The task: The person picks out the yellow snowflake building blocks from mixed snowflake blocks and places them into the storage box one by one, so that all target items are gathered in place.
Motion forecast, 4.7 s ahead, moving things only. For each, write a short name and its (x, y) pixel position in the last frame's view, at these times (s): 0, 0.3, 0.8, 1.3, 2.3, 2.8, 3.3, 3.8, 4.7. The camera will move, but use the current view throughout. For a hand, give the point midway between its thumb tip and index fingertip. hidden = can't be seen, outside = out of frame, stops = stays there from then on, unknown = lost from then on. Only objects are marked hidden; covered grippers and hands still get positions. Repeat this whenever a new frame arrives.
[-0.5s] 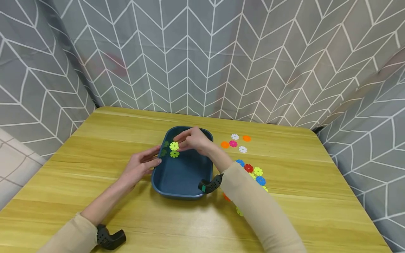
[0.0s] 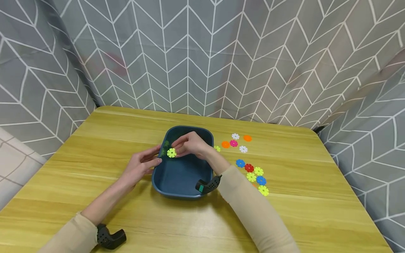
yellow snowflake block: (171, 153) (172, 157) (172, 161) stops
right hand: (171, 149) (172, 152) (172, 157) (173, 157) (190, 135) (223, 145) (247, 159) (260, 167) (258, 170)

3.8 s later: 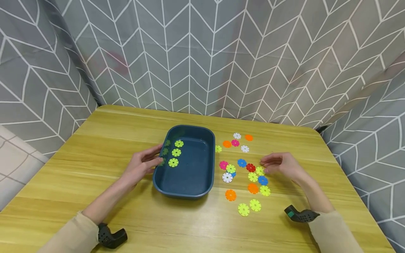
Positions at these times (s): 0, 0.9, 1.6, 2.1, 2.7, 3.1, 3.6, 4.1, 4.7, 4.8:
yellow snowflake block: (260, 171) (260, 170) (260, 170) (261, 168) (259, 166) (254, 161) (247, 157) (234, 154) (220, 152) (217, 152)
right hand: (262, 167) (260, 170) (259, 171) (259, 169) (258, 167) (255, 162) (248, 154) (235, 151) (222, 150) (218, 150)

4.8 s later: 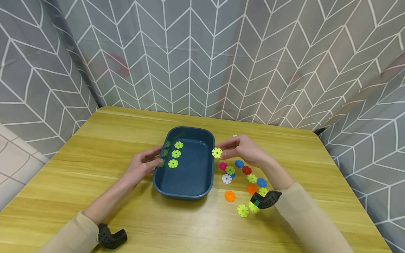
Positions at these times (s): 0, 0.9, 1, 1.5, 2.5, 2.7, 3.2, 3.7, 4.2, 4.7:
yellow snowflake block: (217, 153) (196, 157) (191, 157) (178, 156) (168, 158) (170, 162) (172, 174) stops
right hand: (218, 151) (196, 154) (191, 155) (178, 154) (168, 155) (169, 159) (171, 169) stops

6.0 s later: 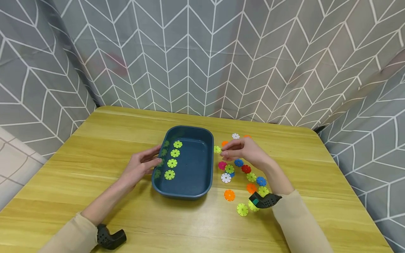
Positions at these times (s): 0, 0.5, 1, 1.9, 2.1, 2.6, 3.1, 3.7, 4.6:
yellow snowflake block: (229, 169) (229, 169) (229, 169) (229, 169) (230, 169) (231, 168) (231, 167) (223, 157) (197, 160)
right hand: (222, 154) (228, 161) (231, 166) (229, 171) (229, 171) (231, 170) (231, 167) (225, 154) (196, 157)

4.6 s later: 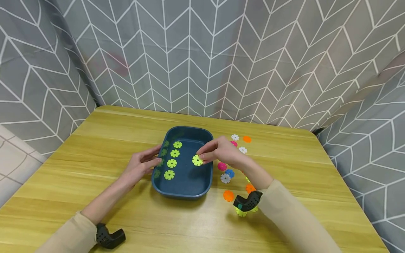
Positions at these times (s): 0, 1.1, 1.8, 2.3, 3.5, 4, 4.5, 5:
yellow snowflake block: (197, 160) (170, 183) (167, 186) stops
right hand: (197, 157) (169, 179) (167, 183) (167, 185) (167, 174) (185, 160) (227, 156) (251, 169)

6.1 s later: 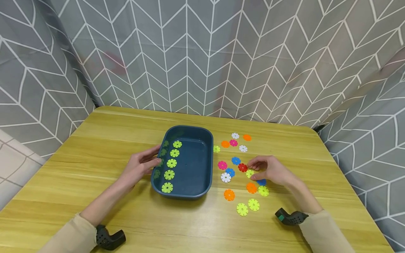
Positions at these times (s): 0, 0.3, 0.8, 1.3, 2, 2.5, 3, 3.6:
yellow snowflake block: (250, 174) (250, 172) (250, 171) (250, 170) (251, 168) (251, 167) (247, 161) (218, 145)
right hand: (249, 174) (249, 173) (249, 172) (249, 170) (248, 170) (249, 169) (245, 161) (219, 144)

